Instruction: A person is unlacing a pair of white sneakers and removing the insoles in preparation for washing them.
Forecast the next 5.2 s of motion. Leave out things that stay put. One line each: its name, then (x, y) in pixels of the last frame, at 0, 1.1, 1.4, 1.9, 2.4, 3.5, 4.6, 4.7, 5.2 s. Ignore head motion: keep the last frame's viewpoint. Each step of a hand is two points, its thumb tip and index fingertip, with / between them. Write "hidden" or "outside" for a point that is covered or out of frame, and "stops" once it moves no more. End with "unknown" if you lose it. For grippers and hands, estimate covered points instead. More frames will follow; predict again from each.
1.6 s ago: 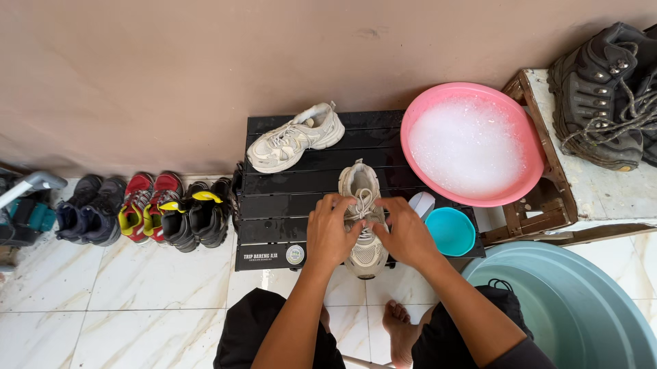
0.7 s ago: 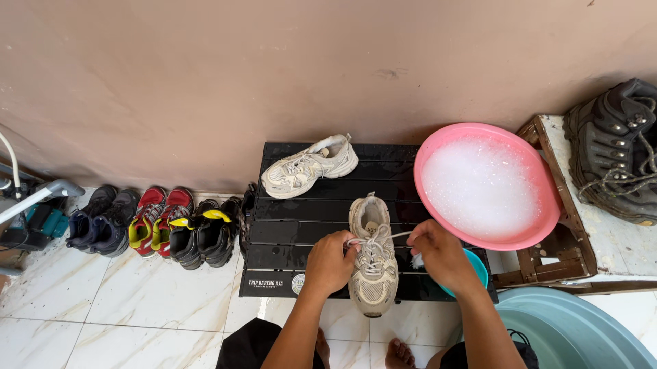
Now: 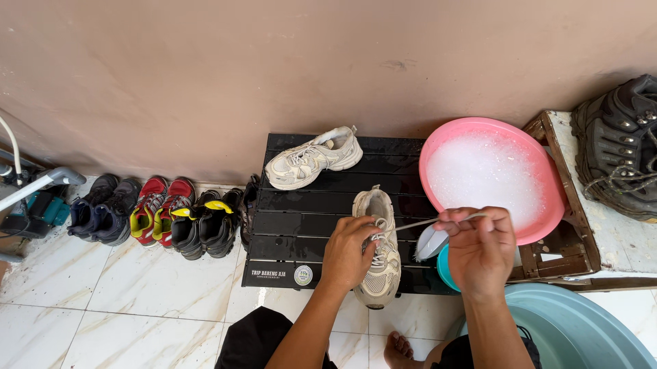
white shoelace: (395, 230) (383, 238) (380, 247) (379, 241) (381, 252) (375, 236) (378, 248) stops
left hand: (377, 243)/(380, 233) (374, 247)/(379, 231) (371, 239)/(372, 224) (352, 224)/(345, 210) (370, 246)/(377, 227) (339, 230)/(343, 230) (363, 238)/(374, 213) (372, 245)/(380, 221) (372, 244)/(363, 228)
right hand: (490, 220)/(479, 221) (430, 219)/(424, 214) (401, 242)/(395, 230) (410, 226)/(404, 225) (413, 254)/(422, 278) (385, 234)/(386, 232) (395, 238)/(385, 220) (386, 240)/(380, 220) (387, 231)/(392, 232)

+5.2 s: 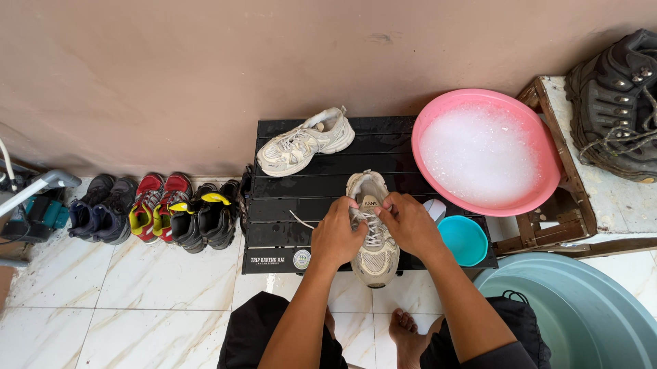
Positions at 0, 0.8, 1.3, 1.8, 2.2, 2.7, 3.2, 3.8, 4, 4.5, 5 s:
left hand: (365, 224)/(355, 209) (367, 234)/(357, 200) (369, 235)/(363, 201) (368, 226)/(358, 207) (362, 223)/(353, 202) (359, 229)/(364, 204) (363, 229)/(365, 202) (366, 221)/(367, 214) (367, 223)/(373, 216) (368, 222)/(365, 217) (369, 219)/(369, 212)
right hand: (379, 211)/(384, 211) (377, 229)/(375, 198) (375, 233)/(375, 199) (377, 231)/(379, 200) (378, 234)/(378, 196) (368, 223)/(372, 216) (387, 219)/(389, 213) (379, 206)/(378, 207) stops

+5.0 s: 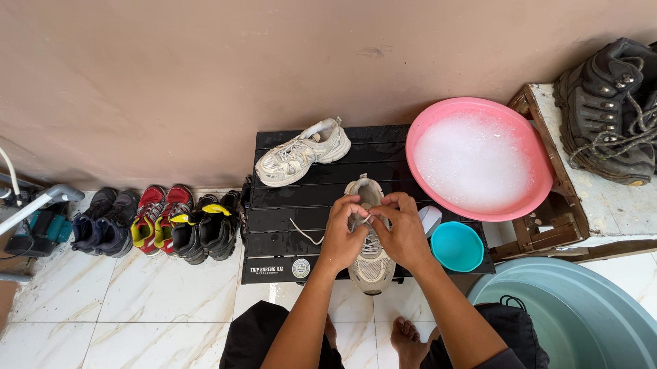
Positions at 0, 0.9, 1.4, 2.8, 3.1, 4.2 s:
left hand: (365, 226)/(365, 218) (371, 218)/(371, 218) (332, 200)/(333, 194) (317, 209)/(321, 198) (366, 242)/(363, 209) (367, 253)/(360, 215)
right hand: (374, 217)/(371, 214) (378, 225)/(373, 198) (381, 224)/(378, 206) (398, 245)/(392, 240) (373, 224)/(360, 216) (391, 207)/(391, 201)

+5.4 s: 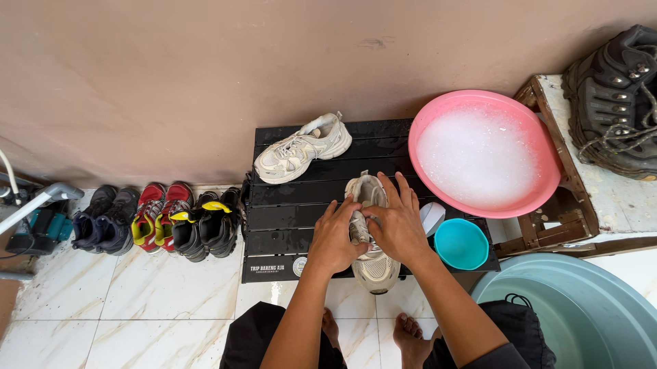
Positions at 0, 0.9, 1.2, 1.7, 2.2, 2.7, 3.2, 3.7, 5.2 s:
white shoelace: (369, 233) (372, 210) (372, 239) (376, 232) (377, 238) (368, 228) (366, 225) (367, 229) (369, 239)
left hand: (370, 251)/(360, 210) (369, 251)/(360, 206) (367, 241)/(361, 204) (365, 244)/(363, 210) (364, 248)/(362, 211) (364, 245)/(362, 209) (363, 245)/(361, 209) (363, 245)/(362, 209) (365, 234)/(364, 242)
right hand: (370, 222)/(363, 216) (385, 204)/(407, 150) (375, 239)/(382, 232) (389, 210)/(391, 180) (410, 243)/(402, 245) (373, 234)/(370, 225) (368, 234)/(373, 230) (371, 236)/(372, 236) (376, 263)/(371, 266)

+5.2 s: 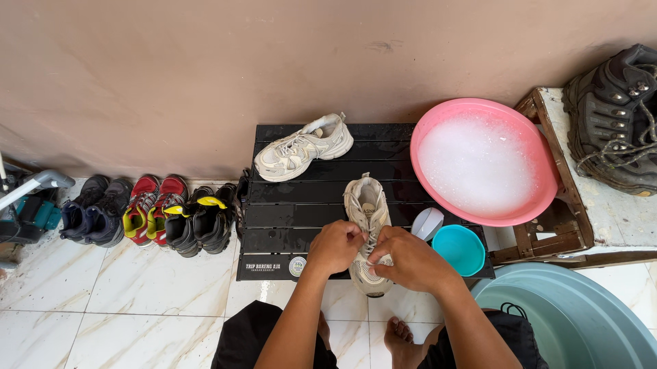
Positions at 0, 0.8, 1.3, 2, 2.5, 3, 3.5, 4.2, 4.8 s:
white shoelace: (369, 242) (367, 249) (378, 241) (374, 236) (377, 249) (380, 259) (378, 259) (381, 263) (380, 235)
left hand: (364, 236)/(362, 244) (357, 260)/(354, 264) (374, 235)/(372, 226) (372, 244)/(367, 242) (370, 248)/(378, 244) (389, 263)/(392, 262) (377, 249)/(383, 250) (378, 283)/(380, 276) (367, 241)/(374, 235)
right hand: (375, 266)/(370, 269) (370, 284)/(370, 287) (384, 222)/(373, 203) (376, 219)/(374, 211) (381, 233)/(384, 221) (397, 231)/(391, 241) (387, 266)/(386, 273) (389, 257)/(398, 265) (410, 225)/(405, 224)

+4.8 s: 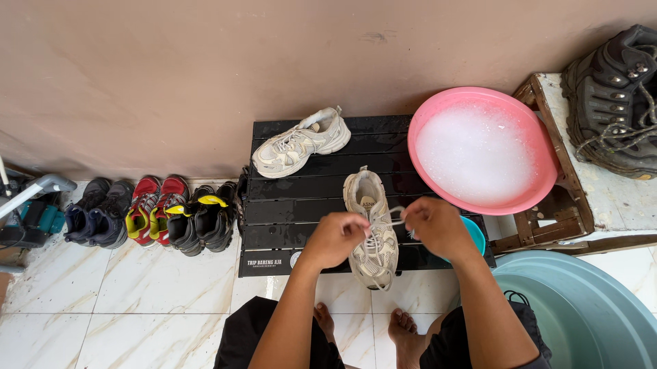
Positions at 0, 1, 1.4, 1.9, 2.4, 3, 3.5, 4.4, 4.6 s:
white shoelace: (379, 228) (370, 237) (366, 231) (367, 230) (371, 230) (364, 239) (368, 249) (374, 249) (373, 242)
left hand: (366, 234)/(373, 228) (359, 240)/(364, 226) (360, 232)/(364, 206) (357, 224)/(363, 205) (365, 235)/(357, 243) (357, 234)/(358, 240) (370, 275)/(373, 276) (364, 241)/(372, 239) (369, 225)/(373, 216)
right hand: (408, 217)/(404, 216) (378, 238)/(374, 233) (373, 231)/(375, 233) (370, 236)/(373, 235) (375, 248)/(368, 252) (368, 253)/(364, 258) (366, 242)/(365, 249) (374, 225)/(364, 243) (371, 247)/(362, 233)

